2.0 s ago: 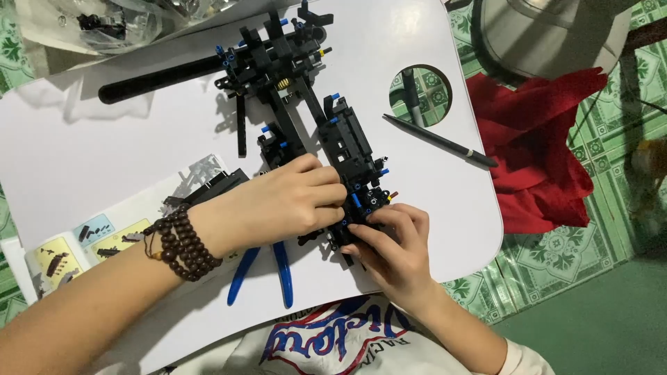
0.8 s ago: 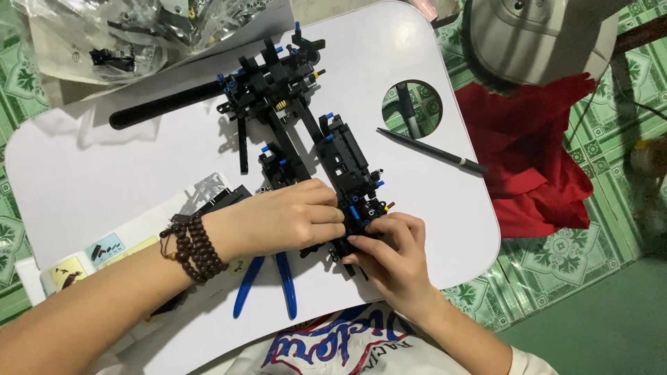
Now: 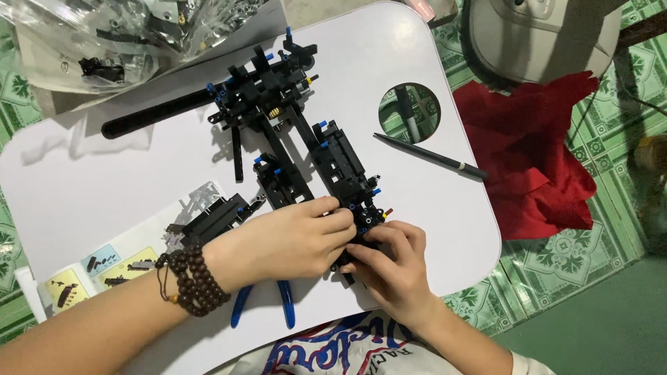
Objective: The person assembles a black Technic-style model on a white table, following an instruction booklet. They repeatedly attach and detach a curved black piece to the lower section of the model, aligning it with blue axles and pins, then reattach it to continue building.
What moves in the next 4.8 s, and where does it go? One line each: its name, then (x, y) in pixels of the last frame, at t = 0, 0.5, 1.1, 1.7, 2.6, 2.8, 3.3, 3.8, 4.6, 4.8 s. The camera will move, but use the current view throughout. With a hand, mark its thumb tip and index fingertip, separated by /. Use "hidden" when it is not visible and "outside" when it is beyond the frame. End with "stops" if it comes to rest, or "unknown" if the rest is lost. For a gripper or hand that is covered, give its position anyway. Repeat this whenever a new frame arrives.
curved black panel: hidden hidden (162, 286) (295, 287) (297, 260) (311, 241) (328, 226) (319, 257) (279, 299) (288, 296)
black brick subassembly with blue pins: (214, 220) (214, 220) (214, 220) (214, 220) (214, 220) (214, 220) (214, 220) (214, 220) (200, 235) (228, 251)
left hand: (327, 244)/(328, 239) (282, 225)/(300, 203) (181, 298)/(155, 276) (273, 324)/(287, 277) (277, 270)/(303, 250) (300, 279)/(302, 243) (321, 253)/(309, 211) (314, 283)/(288, 238) (176, 273)/(163, 239) (200, 294)/(182, 251)
right hand: (343, 265)/(348, 248) (348, 268)/(351, 246) (360, 241)/(342, 221) (333, 288)/(324, 244) (383, 236)/(373, 225) (393, 232)/(383, 221) (361, 243)/(354, 208) (352, 258)/(338, 235) (298, 302)/(282, 289) (323, 286)/(309, 291)

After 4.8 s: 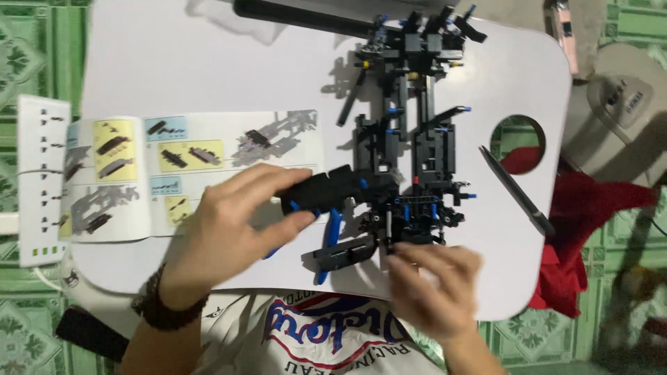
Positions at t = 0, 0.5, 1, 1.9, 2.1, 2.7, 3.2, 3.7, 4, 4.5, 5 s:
black brick subassembly with blue pins: (328, 192) (417, 192) (419, 193) (415, 198) (414, 198) (410, 197) (411, 198) (411, 201) stops
left hand: (309, 220)/(308, 171) (402, 212)/(409, 169) (397, 213)/(407, 172) (400, 229)/(411, 176) (402, 231)/(415, 175) (402, 230)/(422, 177) (402, 230)/(422, 177) (384, 219)/(413, 167) (388, 226)/(413, 181) (368, 219)/(404, 167) (384, 227)/(408, 176)
right hand: (393, 264)/(388, 263) (455, 225)/(454, 194) (457, 217)/(455, 193) (430, 239)/(436, 194) (426, 233)/(436, 191) (423, 228)/(436, 195) (422, 230)/(436, 193) (438, 235)/(446, 189) (448, 225)/(463, 180) (447, 223)/(464, 183) (446, 222)/(461, 187)

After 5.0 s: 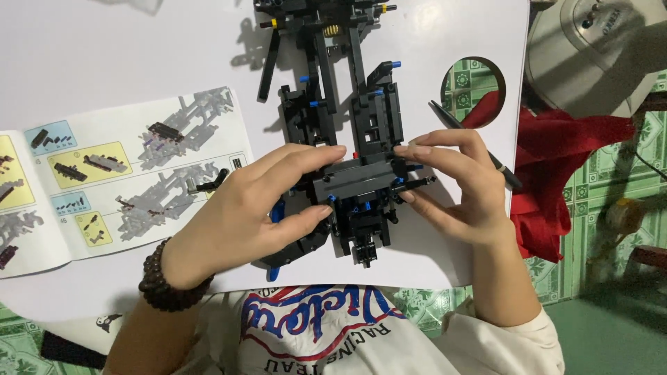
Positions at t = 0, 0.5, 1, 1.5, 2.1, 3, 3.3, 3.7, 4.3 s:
black brick subassembly with blue pins: (360, 179) (364, 172) (359, 174) (359, 174) (361, 174) (354, 177) (355, 184) (355, 193) (357, 191)
left hand: (323, 215)/(340, 152) (311, 190)/(335, 160) (332, 204)/(341, 155) (327, 198)/(343, 154) (328, 196)/(346, 154) (340, 200)/(359, 159) (344, 211)/(349, 156) (343, 223)/(352, 169) (341, 218)/(353, 166)
right hand: (403, 192)/(412, 151) (413, 189)/(415, 153) (399, 194)/(403, 174) (383, 214)/(400, 180) (385, 206)/(401, 181) (388, 194)/(393, 176) (393, 196)/(394, 178) (395, 208)/(394, 183) (397, 207)/(397, 182)

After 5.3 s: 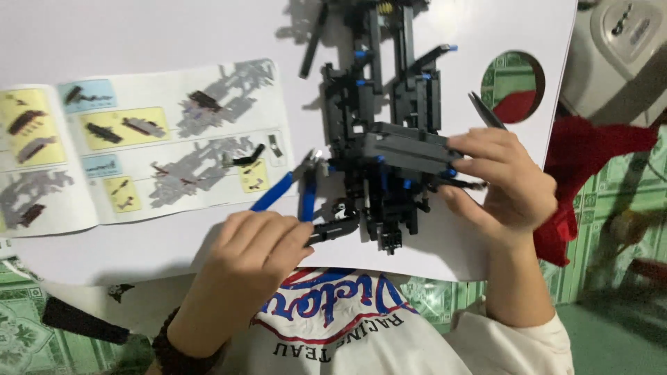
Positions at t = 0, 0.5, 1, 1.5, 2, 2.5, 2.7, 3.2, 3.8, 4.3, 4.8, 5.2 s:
curved black panel: (327, 231) (260, 238) (197, 225) (245, 211) (322, 219) (225, 217) (182, 194) (173, 177) stops
black brick subassembly with blue pins: (409, 152) (427, 135) (412, 100) (387, 137) (346, 181) (362, 170) (374, 169) (372, 195) (354, 230) (350, 227) stops
small bent black connector with gray tip: (247, 159) (247, 159) (247, 159) (247, 159) (247, 159) (247, 159) (247, 159) (273, 192) (316, 246) (322, 247) (318, 229) (315, 217)
left hand: (309, 250)/(305, 225) (245, 254)/(228, 240) (176, 232)/(154, 188) (236, 227)/(218, 166) (309, 235)/(299, 194) (211, 227)/(186, 169) (170, 181)/(152, 139) (277, 200)/(278, 189) (297, 268)/(308, 254) (309, 280)/(316, 259) (328, 263)/(343, 237) (308, 259)/(304, 188)
right hand: (440, 189)/(458, 168) (454, 188)/(484, 172) (445, 154)/(475, 152) (408, 191)/(434, 158) (397, 203)/(393, 201) (397, 206)/(391, 163) (420, 203)/(394, 168) (405, 233)/(383, 170) (410, 255)/(328, 187) (367, 238)/(316, 192) (369, 239)/(318, 200) (375, 228)/(324, 186)

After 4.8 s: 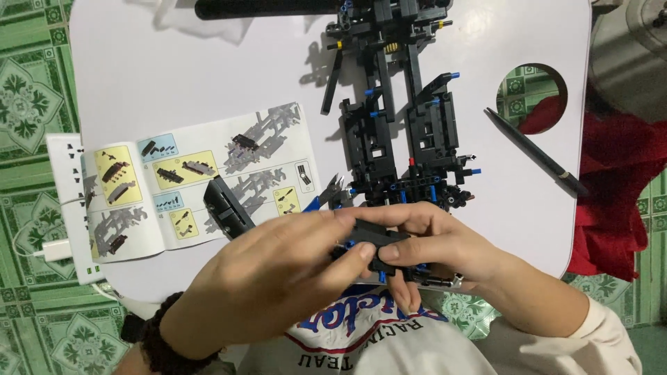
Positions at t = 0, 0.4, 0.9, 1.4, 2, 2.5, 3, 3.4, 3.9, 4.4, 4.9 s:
black brick subassembly with blue pins: (379, 245) (380, 241) (381, 247) (383, 248) (372, 245) (375, 240) (405, 222) (427, 222) (432, 210) (418, 212) (417, 207)
small bent black connector with gray tip: (348, 246) (346, 237) (344, 252) (340, 255) (329, 256) (330, 248) (391, 211) (422, 232) (422, 193) (395, 196) (389, 190)
left hand: (357, 275)/(367, 250) (341, 272)/(335, 211) (357, 276)/(351, 229) (351, 275)/(326, 229) (286, 246)/(292, 223) (246, 224)/(241, 201) (404, 309)/(398, 294) (414, 279)/(404, 291) (428, 277)/(415, 282) (420, 274)/(406, 280) (419, 268)/(413, 306)
right hand: (395, 255)/(349, 221) (400, 245)/(354, 209) (400, 257)/(351, 214) (399, 257)/(352, 213) (385, 257)/(349, 208) (391, 244)/(354, 205) (418, 235)/(400, 168) (434, 241)/(440, 174) (437, 224)/(439, 154) (423, 230)/(423, 163) (421, 225)/(419, 160)

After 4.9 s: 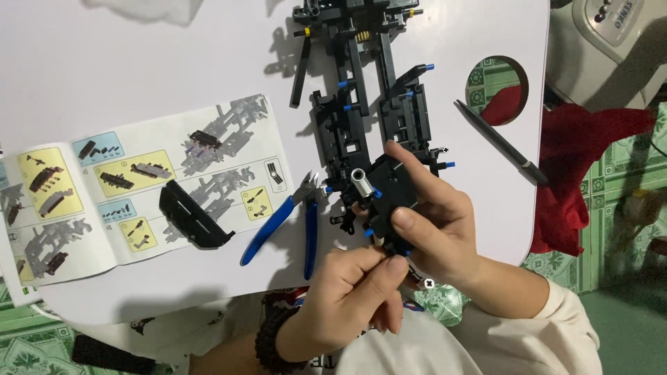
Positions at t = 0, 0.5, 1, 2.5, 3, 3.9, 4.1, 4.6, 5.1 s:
curved black panel: (193, 216) (193, 216) (197, 222) (191, 201) stops
black brick subassembly with blue pins: (392, 201) (403, 205) (404, 208) (375, 250) (371, 260) (370, 261) stops
small bent black connector with gray tip: (362, 184) (377, 162) (371, 156) hidden (313, 263) (310, 261) stops
left hand: (397, 264)/(393, 304) (204, 244)/(131, 190) (233, 254)/(178, 191) (425, 289)/(435, 277) (322, 291)/(317, 245) (319, 283)/(312, 243) (316, 281)/(304, 244) (343, 296)/(294, 242) (324, 275)/(297, 255)
right hand: (396, 220)/(391, 151) (412, 205)/(378, 146) (408, 201)/(375, 156) (377, 240)/(329, 228) (373, 243)/(329, 233) (367, 244)/(321, 237) (365, 242)/(320, 235) (364, 243)/(318, 231) (359, 242)/(313, 235)

